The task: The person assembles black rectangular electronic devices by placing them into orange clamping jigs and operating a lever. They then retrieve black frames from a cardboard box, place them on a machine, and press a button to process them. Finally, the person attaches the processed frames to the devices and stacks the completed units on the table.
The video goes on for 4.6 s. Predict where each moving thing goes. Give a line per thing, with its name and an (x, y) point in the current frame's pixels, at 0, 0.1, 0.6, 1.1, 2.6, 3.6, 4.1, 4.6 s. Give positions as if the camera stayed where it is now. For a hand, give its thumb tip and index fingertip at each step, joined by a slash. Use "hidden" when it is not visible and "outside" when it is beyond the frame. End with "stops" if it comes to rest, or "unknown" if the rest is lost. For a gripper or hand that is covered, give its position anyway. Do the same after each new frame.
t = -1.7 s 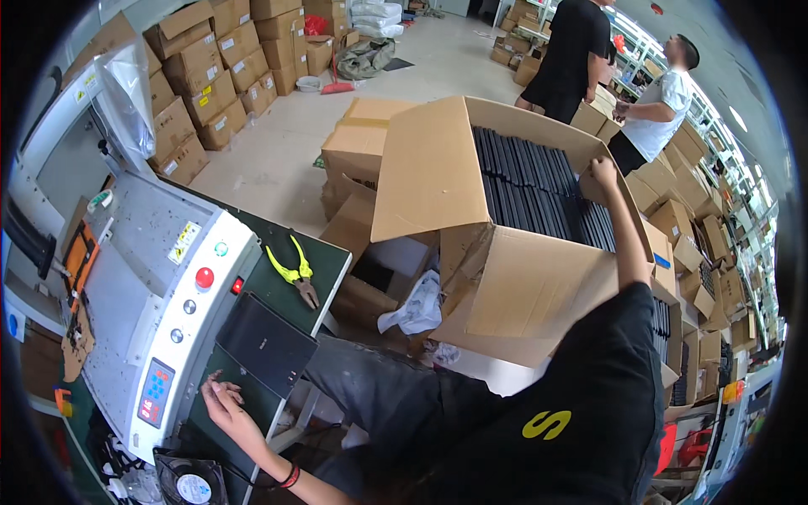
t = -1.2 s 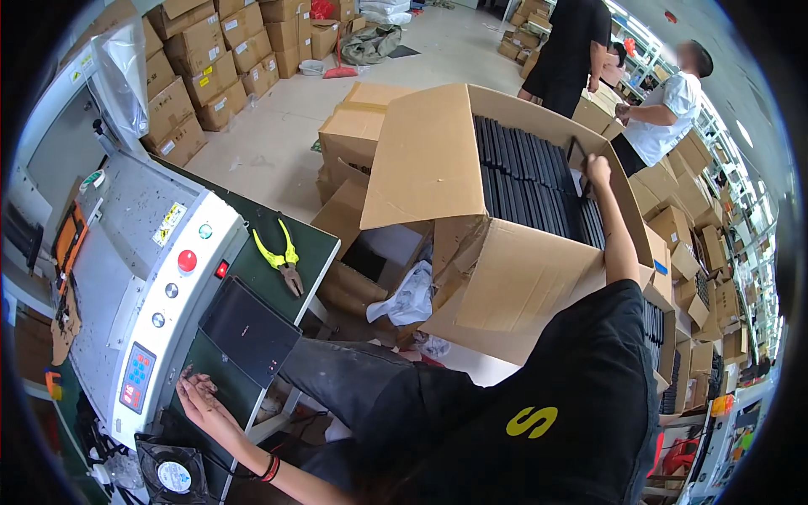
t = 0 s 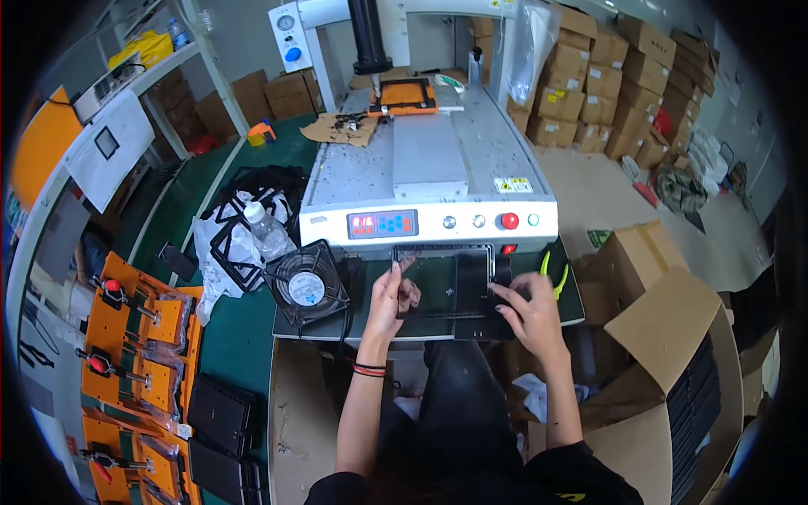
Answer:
black rectangular plastic frame: (443, 280) (445, 282) (448, 288) (444, 287) (445, 287) (451, 285) (459, 285) (463, 285)
black rectangular plastic frame: (404, 96) (404, 96) (404, 96) (404, 96) (404, 96) (404, 96) (404, 96) (404, 117)
left hand: (396, 262)/(418, 259) (395, 261)/(419, 258) (399, 265)/(424, 263) (392, 266)/(416, 261) (396, 266)/(415, 261) (392, 266)/(410, 261) (385, 175)/(343, 153) (421, 130)/(352, 113)
right hand: (498, 307)/(494, 286) (493, 300)/(487, 281) (493, 278)/(487, 277) (491, 289)/(485, 286) (497, 288)/(487, 283) (501, 287)/(493, 284) (493, 298)/(488, 292) (484, 303)/(480, 297)

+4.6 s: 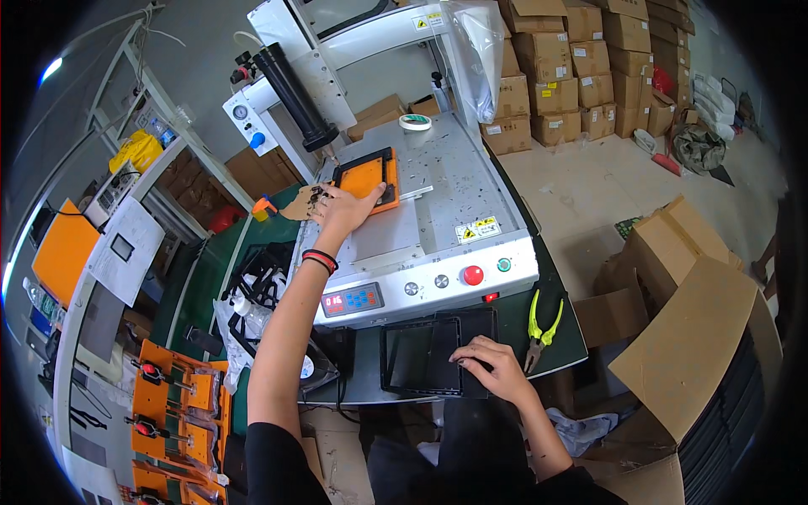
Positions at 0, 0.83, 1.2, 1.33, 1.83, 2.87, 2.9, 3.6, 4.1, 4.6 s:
black rectangular plastic frame: (422, 356) (380, 193) (364, 195) (365, 194) (365, 203) (362, 186) stops
black rectangular plastic frame: (364, 181) (201, 308) (239, 441) (241, 443) (253, 434) (361, 438) (358, 439) (364, 475) (334, 442) (345, 434)
flat black panel with small logo: (462, 352) (462, 352) (462, 352) (462, 352) (462, 352) (462, 352) (462, 352) (462, 352) (458, 361) (365, 436)
left hand: (384, 189)/(319, 187) (250, 362)/(201, 315) (269, 470)/(234, 443) (275, 472)/(237, 446) (285, 468)/(248, 437) (395, 491)/(337, 429) (395, 492)/(335, 431) (368, 468)/(421, 461) (318, 469)/(382, 415) (330, 473)/(386, 429)
right hand: (463, 362)/(457, 357) (387, 226)/(389, 212) (353, 227)/(358, 215) (349, 220)/(356, 210) (358, 232)/(365, 218) (388, 448)/(372, 341) (386, 451)/(370, 342) (408, 421)/(373, 391) (469, 404)/(457, 383) (382, 478)/(365, 472)

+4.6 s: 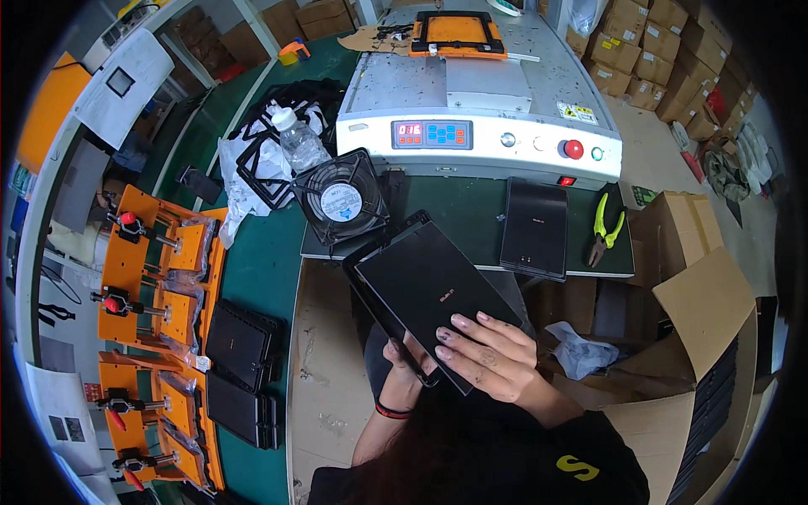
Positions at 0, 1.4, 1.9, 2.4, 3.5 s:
black rectangular plastic frame: (417, 295) (421, 301) (426, 305) (427, 310) (260, 338)
flat black panel with small logo: (441, 300) (432, 298) (429, 301) (430, 312) (267, 336)
left hand: (375, 353)/(438, 300) (369, 345)/(418, 303) (357, 342)/(420, 296) (373, 322)/(420, 302) (265, 376)/(262, 356)
right hand: (456, 360)/(441, 350) (443, 355)/(424, 339) (432, 356)/(407, 326) (454, 298)/(442, 283) (307, 364)/(282, 337)

